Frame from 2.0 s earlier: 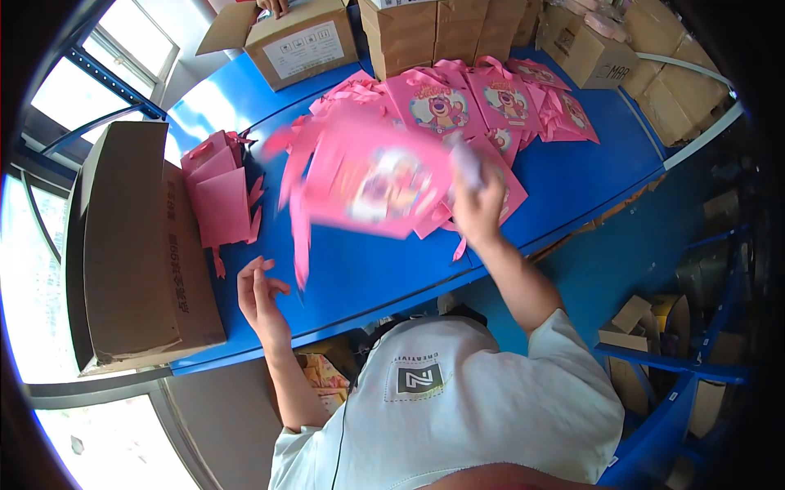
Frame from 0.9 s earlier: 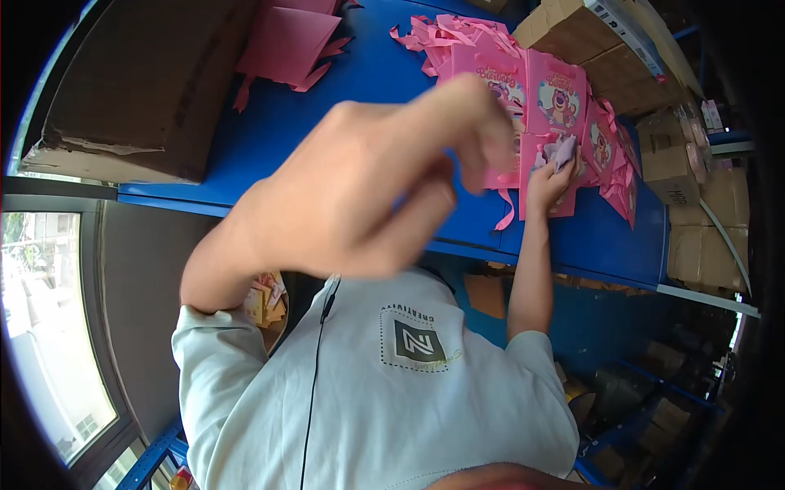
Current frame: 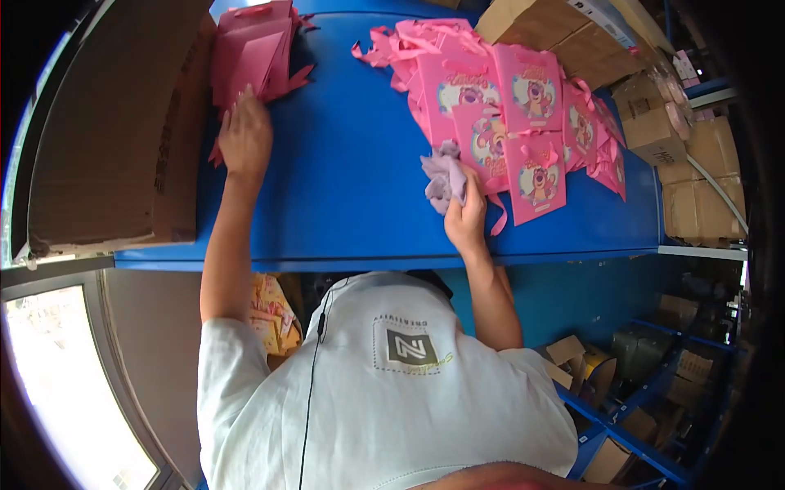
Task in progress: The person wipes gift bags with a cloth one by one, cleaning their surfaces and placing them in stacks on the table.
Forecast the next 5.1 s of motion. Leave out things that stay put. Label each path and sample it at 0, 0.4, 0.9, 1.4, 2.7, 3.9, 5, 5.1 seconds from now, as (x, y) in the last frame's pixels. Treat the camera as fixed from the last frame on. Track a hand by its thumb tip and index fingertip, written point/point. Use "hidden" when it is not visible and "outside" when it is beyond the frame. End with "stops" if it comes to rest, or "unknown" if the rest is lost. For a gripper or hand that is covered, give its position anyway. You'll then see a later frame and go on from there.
light purple cloth: (443, 175) (371, 174) (388, 126) (359, 177) (401, 185) (413, 127) (317, 174) (320, 180)
pink bear gift bag: (249, 70) (362, 156) (376, 171) (379, 165) (388, 175) (355, 152) (354, 171) (356, 174)
left hand: (255, 105)/(247, 90) (324, 185)/(325, 166) (342, 195)/(341, 176) (336, 195)/(340, 179) (349, 185)/(351, 180) (312, 189)/(313, 175) (293, 214)/(297, 185) (291, 215)/(292, 187)
right hand: (451, 195)/(450, 165) (369, 202)/(365, 162) (386, 152)/(384, 120) (366, 214)/(353, 177) (395, 215)/(387, 192) (415, 148)/(416, 107) (308, 203)/(288, 174) (309, 215)/(288, 185)

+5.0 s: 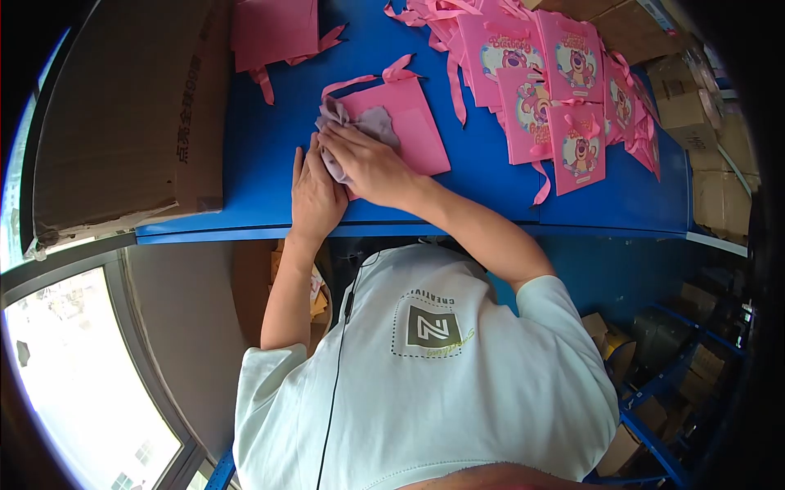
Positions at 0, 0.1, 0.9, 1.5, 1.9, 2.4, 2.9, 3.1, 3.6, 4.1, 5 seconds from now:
light purple cloth: (356, 135) (359, 140) (461, 185) (519, 190) (621, 126) (600, 142) (600, 142) (608, 149) (399, 130) (347, 121) (531, 17)
pink bear gift bag: (392, 132) (395, 136) (456, 167) (477, 182) (574, 79) stops
pink bear gift bag: (276, 31) (276, 31) (276, 31) (276, 31) (273, 20) (270, 23) (276, 19) (344, 60) (399, 129) (397, 122) (395, 140)
left hand: (329, 177)/(333, 147) (327, 178)/(329, 148) (305, 156)/(309, 135) (308, 109)/(309, 92) (312, 44)/(284, 21) (298, 52)/(267, 38) (271, 55)/(258, 47) (304, 107)/(306, 95) (366, 168)/(358, 154) (369, 170)/(358, 153) (335, 134)/(346, 127)
right hand: (345, 165)/(324, 134) (347, 178)/(325, 146) (473, 219)/(455, 192) (523, 203)/(523, 192) (605, 120)/(622, 122) (594, 145)/(602, 143) (596, 145)/(602, 143) (604, 150)/(611, 148) (407, 179)/(399, 140) (364, 156)/(342, 122) (521, 37)/(548, 11)

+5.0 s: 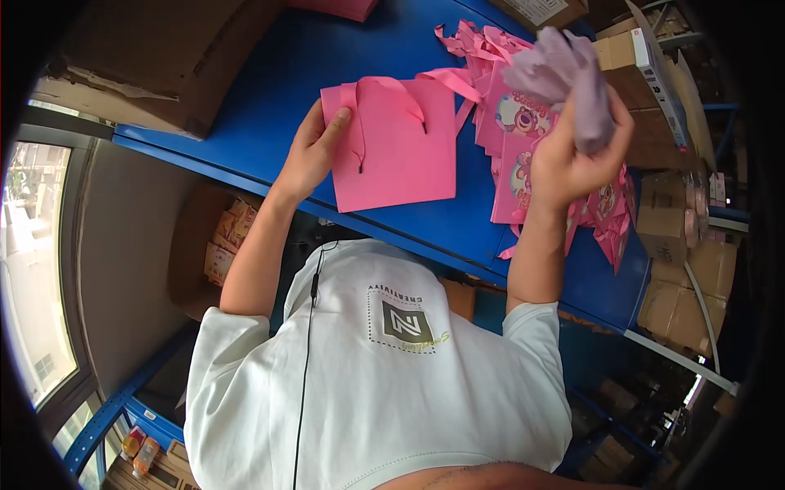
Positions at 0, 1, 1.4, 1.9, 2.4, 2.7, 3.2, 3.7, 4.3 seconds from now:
light purple cloth: (567, 80) (367, 76) (424, 99) (381, 127) (447, 125) (577, 189) (506, 190) (499, 194) (493, 189)
pink bear gift bag: (392, 142) (371, 146) (375, 148) (369, 142) (390, 109) (611, 155) (571, 159) stops
pink bear gift bag: (336, 7) (336, 7) (336, 7) (336, 7) (336, 7) (336, 7) (336, 7) (336, 7) outside
left hand: (346, 110)/(357, 110) (335, 111)/(345, 112) (341, 116)/(346, 116) (329, 108)/(343, 116) (321, 91)/(348, 99) (330, 100)/(351, 109) (368, 26)/(348, 3) (344, 10)/outside (363, 16)/outside
right hand: (551, 91)/(583, 80) (364, 114)/(363, 87) (410, 135)/(411, 104) (375, 192)/(386, 140) (470, 158)/(480, 139) (616, 205)/(614, 199) (489, 207)/(509, 192) (482, 213)/(501, 191) (482, 209)/(492, 187)

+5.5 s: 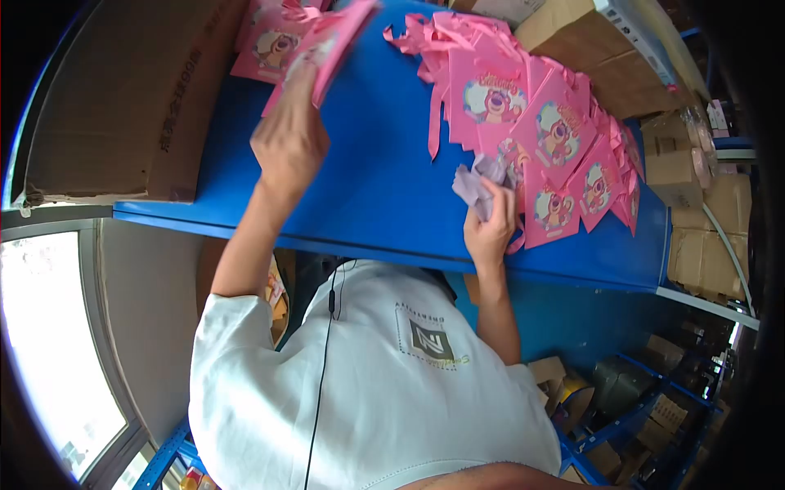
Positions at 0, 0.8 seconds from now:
light purple cloth: (483, 184) (389, 173)
pink bear gift bag: (316, 59) (379, 144)
left hand: (309, 105)/(312, 70) (339, 144)/(336, 136)
right hand: (478, 202)/(483, 180) (389, 225)/(377, 185)

